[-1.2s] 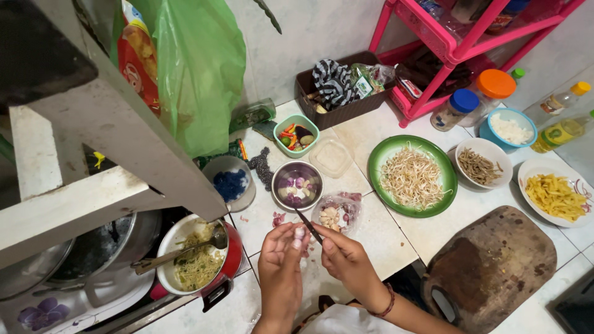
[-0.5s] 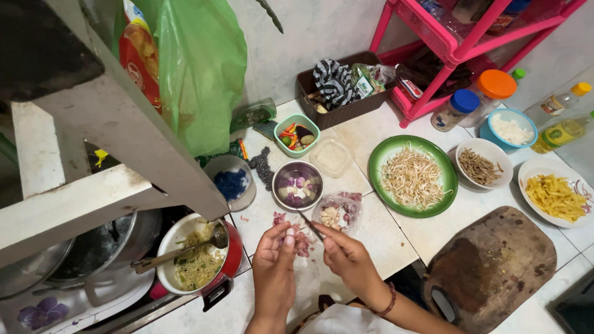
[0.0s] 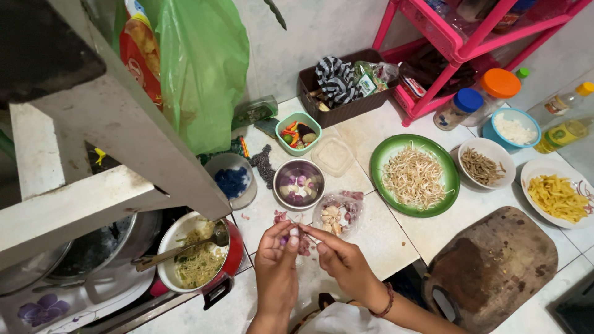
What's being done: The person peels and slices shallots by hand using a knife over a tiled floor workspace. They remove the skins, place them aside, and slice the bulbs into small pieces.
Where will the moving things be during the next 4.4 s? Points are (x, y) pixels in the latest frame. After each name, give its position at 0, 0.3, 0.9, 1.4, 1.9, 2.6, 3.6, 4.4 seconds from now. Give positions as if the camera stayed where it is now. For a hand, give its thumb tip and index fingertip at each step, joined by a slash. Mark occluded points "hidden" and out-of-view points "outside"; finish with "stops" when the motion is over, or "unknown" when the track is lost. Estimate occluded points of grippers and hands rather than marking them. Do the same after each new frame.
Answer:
small dark kitchen knife: (307, 236) (313, 226) (315, 226) (346, 216) (377, 211) (367, 183) hidden (373, 221)
small purple shallot: (287, 238) (291, 233) (253, 246) (286, 213) hidden hidden hidden hidden
left hand: (294, 238)/(289, 223) (286, 238)/(287, 222) (258, 243)/(258, 235) (288, 213)/(290, 206) (301, 200)/(296, 184) (310, 244)/(311, 235) (280, 253)/(281, 241) (283, 252)/(284, 241)
right hand: (319, 248)/(306, 228) (325, 241)/(313, 223) (310, 238)/(311, 236) (341, 227)/(344, 219) (379, 232)/(389, 203) (370, 204)/(372, 185) (293, 139)/(286, 134) (295, 126)/(291, 123)

